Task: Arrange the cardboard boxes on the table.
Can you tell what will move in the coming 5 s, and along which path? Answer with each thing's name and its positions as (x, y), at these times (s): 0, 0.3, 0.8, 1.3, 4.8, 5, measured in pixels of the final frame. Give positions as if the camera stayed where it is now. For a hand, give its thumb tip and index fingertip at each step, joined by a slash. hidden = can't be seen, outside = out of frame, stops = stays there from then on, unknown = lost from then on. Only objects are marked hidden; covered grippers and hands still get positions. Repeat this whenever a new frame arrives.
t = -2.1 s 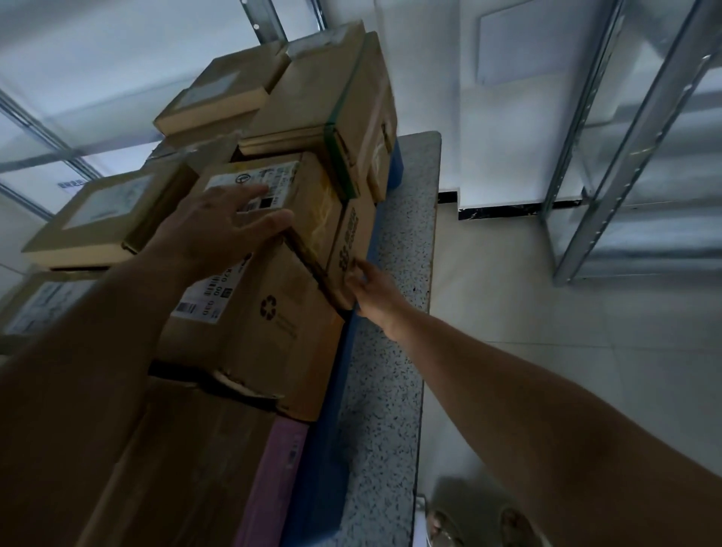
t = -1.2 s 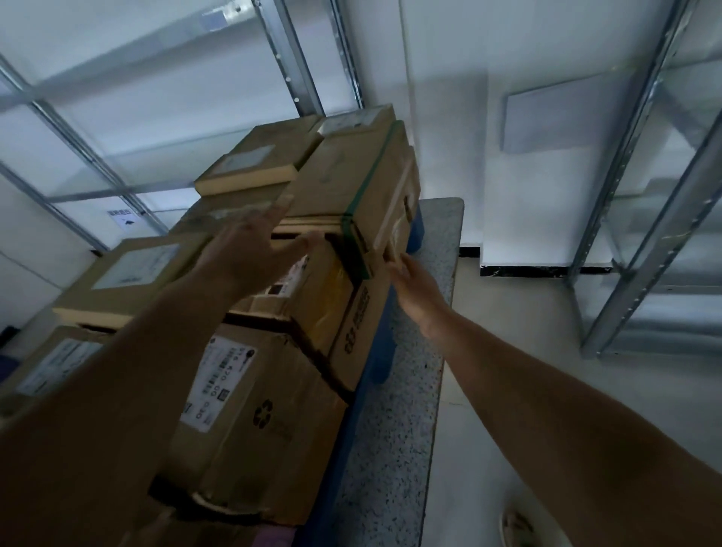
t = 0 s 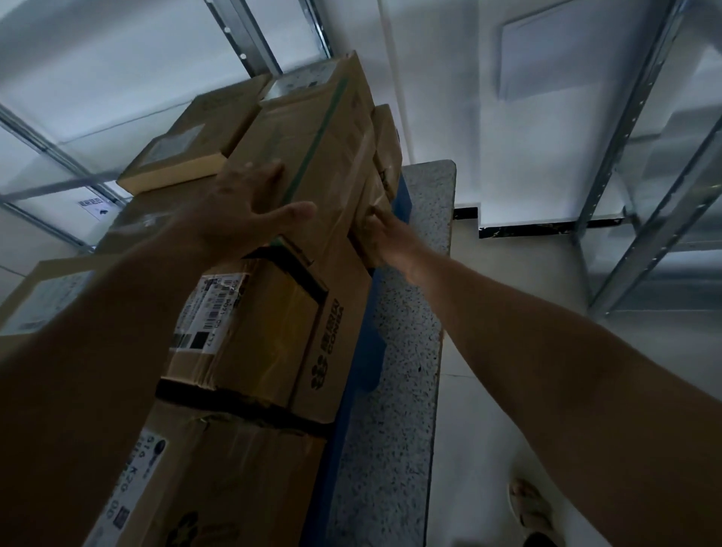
flat cardboard box with black logo: (331, 336) (331, 336) (327, 344) (323, 344) (292, 452) (292, 452)
left hand: (315, 202)/(281, 157) (299, 211)/(278, 165) (285, 217)/(266, 172) (284, 225)/(257, 176) outside outside
right hand: (367, 215)/(368, 206) (356, 225)/(363, 214) (331, 290)/(343, 288) (327, 289)/(333, 297) (230, 369)/(263, 359) (156, 512)/(224, 444)

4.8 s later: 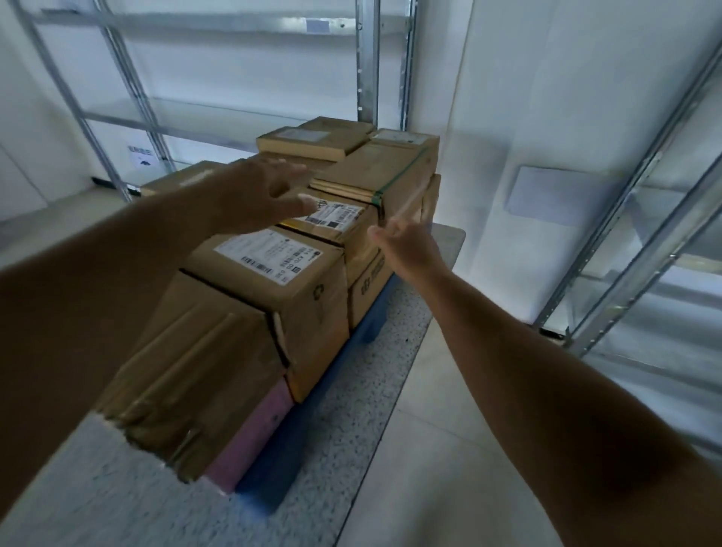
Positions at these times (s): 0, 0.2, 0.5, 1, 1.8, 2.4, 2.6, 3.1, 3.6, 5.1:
large crumpled cardboard box: (192, 367) (192, 367) (192, 367) (192, 367) (163, 346) (158, 352) (160, 342) stops
left hand: (307, 197)/(303, 159) (265, 249)/(253, 198) (173, 354)/(157, 275) (26, 424)/outside (45, 385)/(47, 319) (40, 392)/(40, 320) outside outside outside (67, 203)/(88, 178)
right hand: (371, 229)/(377, 239) (339, 257)/(355, 260) (284, 336)/(324, 297) (130, 470)/(245, 384) (188, 442)/(214, 430) (182, 453)/(210, 430) (151, 491)/(199, 456) outside outside (84, 205)/(106, 200)

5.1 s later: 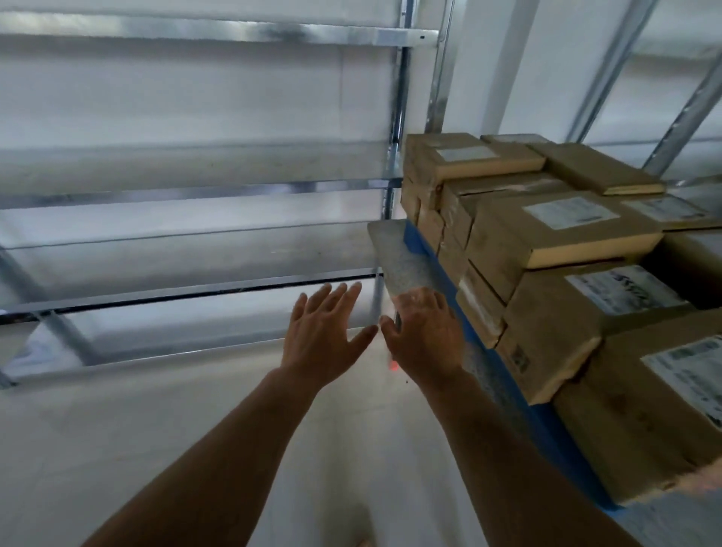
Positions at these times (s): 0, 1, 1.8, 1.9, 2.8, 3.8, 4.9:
long labelled cardboard box with 'Alg' lettering: (474, 161) (474, 161) (461, 165) stops
left hand: (378, 321)/(355, 276) (388, 195)/(388, 173) (423, 170)/(442, 148) (423, 168)/(444, 147) (411, 147)/(420, 128) (414, 155)/(425, 150) (410, 198)/(418, 196)
right hand: (384, 315)/(398, 295) (409, 198)/(425, 190) (432, 181)/(457, 183) (434, 181)/(458, 182) (419, 157)/(443, 141) (428, 152)/(444, 148) (423, 218)/(428, 232)

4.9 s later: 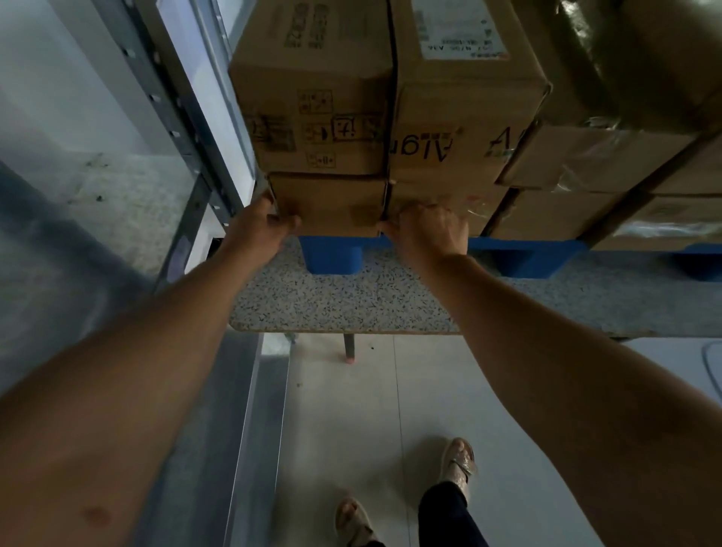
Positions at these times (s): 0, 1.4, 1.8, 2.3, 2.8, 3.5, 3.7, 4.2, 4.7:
flat cardboard box with white tape strip: (666, 226) (666, 226) (666, 226) (666, 226) (666, 226) (651, 216) (651, 214) (665, 214) (665, 214)
left hand: (303, 213)/(292, 197) (483, 221)/(453, 223) (495, 212)/(473, 228) (527, 228)/(509, 229) (602, 243)/(570, 228) (594, 227)/(576, 240) (592, 225)/(577, 240) (651, 243)/(626, 243) (701, 227)/(670, 236)
right hand: (380, 217)/(402, 226) (533, 219)/(530, 230) (530, 215)/(535, 235) (556, 241)/(564, 254) (684, 248)/(704, 248) (668, 233)/(676, 244) (668, 230)/(675, 242) outside outside

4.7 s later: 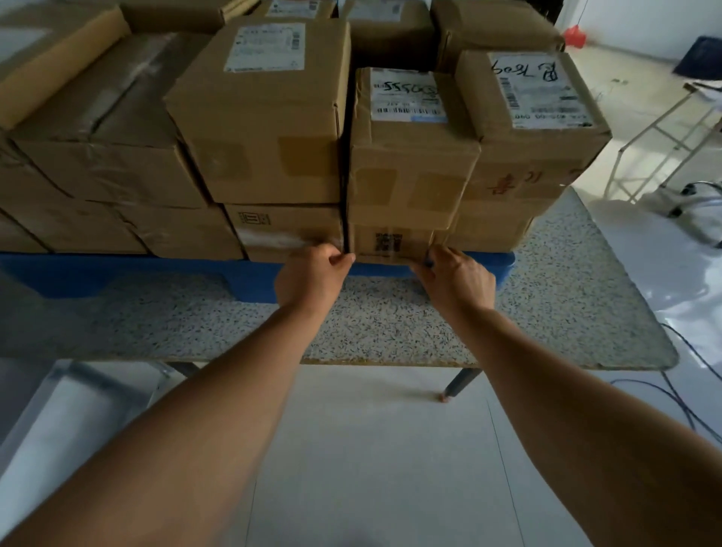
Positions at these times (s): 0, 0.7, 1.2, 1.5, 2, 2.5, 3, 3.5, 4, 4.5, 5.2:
small plain cardboard box: (491, 229) (491, 229) (491, 229) (491, 229) (485, 229) (483, 234) (468, 241) (457, 243) stops
cardboard box with handwritten 7609 label: (530, 118) (530, 118) (530, 118) (530, 118) (530, 118) (530, 118) (530, 118) (522, 123) (514, 123) (519, 117) (519, 117)
left hand: (351, 247)/(342, 257) (376, 267)/(370, 269) (455, 264)/(429, 232) (452, 253)/(430, 230) (469, 245)/(428, 209) (474, 248)/(438, 217) (460, 262)/(419, 234) (445, 192)/(429, 114) (427, 169)/(417, 111) (427, 142)/(413, 81) (513, 4)/(461, 45)
right hand: (411, 257)/(430, 257) (487, 264)/(494, 283) (521, 241)/(535, 228) (519, 247)/(522, 210) (520, 248)/(516, 203) (529, 241)/(515, 211) (523, 248)/(512, 212) (548, 195)/(544, 155) (537, 197)/(542, 149) (557, 190)/(550, 150) (542, 75)/(506, 97)

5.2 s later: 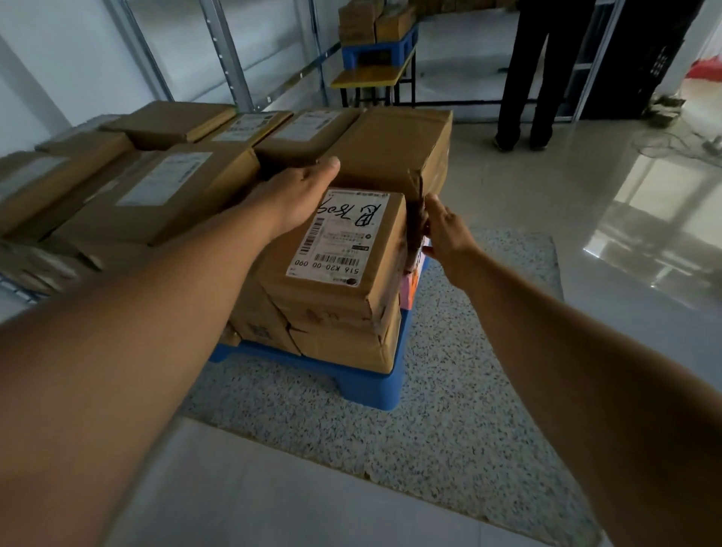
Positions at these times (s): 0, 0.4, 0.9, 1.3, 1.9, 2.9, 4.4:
left hand: (336, 155)/(332, 173) (295, 141)/(299, 145) (118, 256)/(125, 202) (102, 257)/(118, 213) (8, 263)/(2, 211) outside outside
right hand: (428, 195)/(412, 207) (432, 181)/(434, 191) (196, 245)/(226, 185) (143, 252)/(175, 220) (79, 240)/(113, 199) (64, 249)/(80, 214) outside

